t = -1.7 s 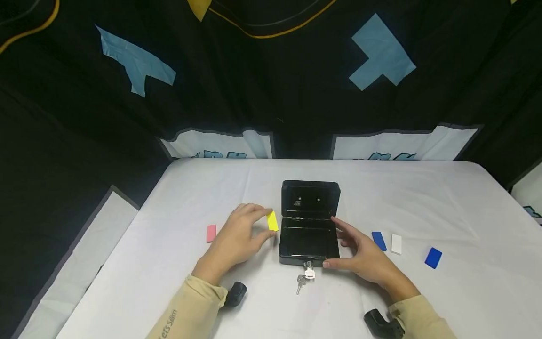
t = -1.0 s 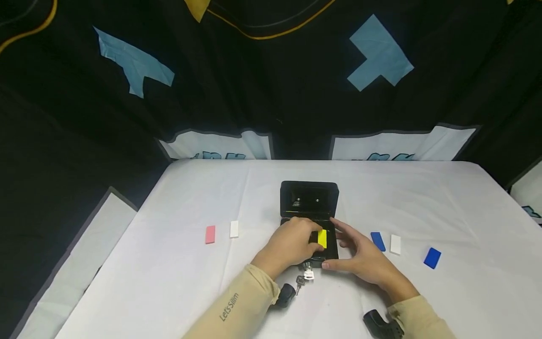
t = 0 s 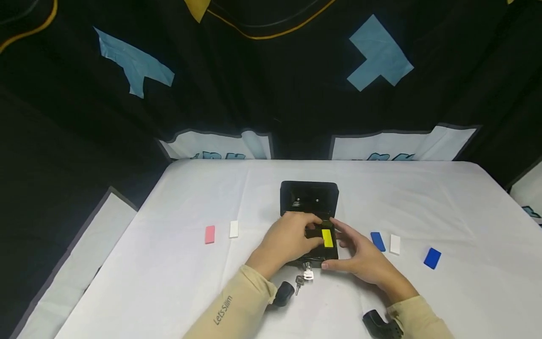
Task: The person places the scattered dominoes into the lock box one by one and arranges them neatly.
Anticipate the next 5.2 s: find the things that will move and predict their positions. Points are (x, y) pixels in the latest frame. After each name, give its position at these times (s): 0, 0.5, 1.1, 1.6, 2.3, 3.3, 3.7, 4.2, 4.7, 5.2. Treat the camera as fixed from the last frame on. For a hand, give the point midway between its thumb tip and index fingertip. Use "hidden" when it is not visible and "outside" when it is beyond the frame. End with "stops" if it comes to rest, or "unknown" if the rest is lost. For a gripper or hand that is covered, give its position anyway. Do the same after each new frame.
white domino: (234, 229) (234, 229) (234, 229) (234, 229) (256, 221) (315, 235) (319, 238) stops
left hand: (313, 230) (246, 221) (227, 230) (228, 231) (249, 223) (307, 235) (310, 238) (312, 241) (312, 240) (291, 242)

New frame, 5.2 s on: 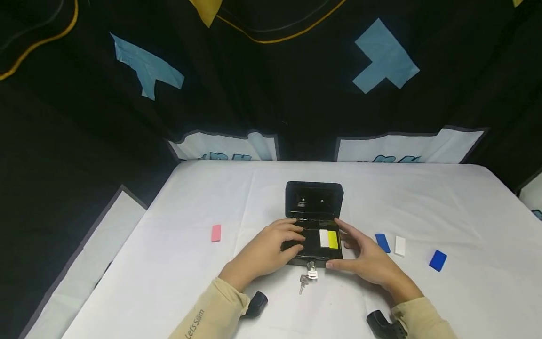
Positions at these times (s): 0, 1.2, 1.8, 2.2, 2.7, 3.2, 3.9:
pink domino: (216, 233) (216, 232) (290, 229) (316, 238) stops
left hand: (296, 241) (212, 229) (285, 229) (309, 238) (311, 240) (289, 223) (291, 237)
right hand: (322, 239) (323, 240) (323, 239) (322, 239) (323, 239) (322, 239) (383, 232)

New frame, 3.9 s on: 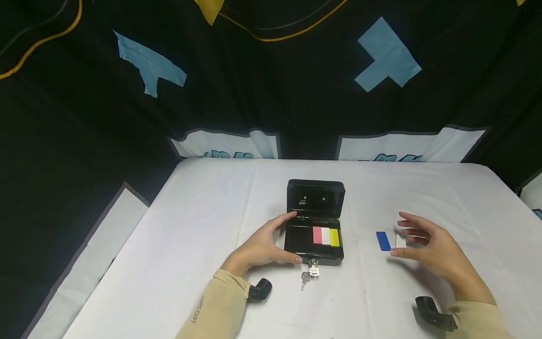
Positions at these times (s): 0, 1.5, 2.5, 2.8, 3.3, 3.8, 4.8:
white domino: (401, 243) (300, 236) (291, 233) stops
blue domino: (384, 241) (384, 241) (384, 241) (383, 241) (383, 241) (373, 231) (305, 237)
right hand: (384, 230) (293, 237) (299, 234) (344, 235) (375, 243) (364, 233) (299, 238)

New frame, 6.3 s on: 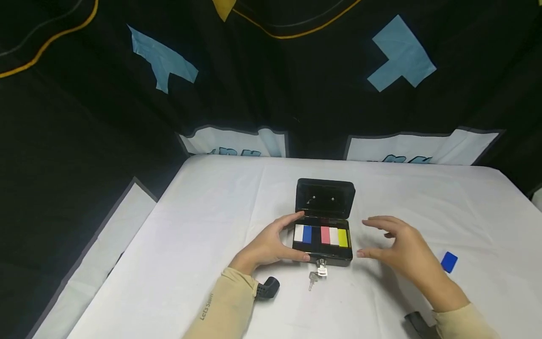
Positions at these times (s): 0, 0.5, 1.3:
dark blue domino: (449, 262) (449, 262) (423, 245)
right hand: (353, 236) (435, 251) (414, 245)

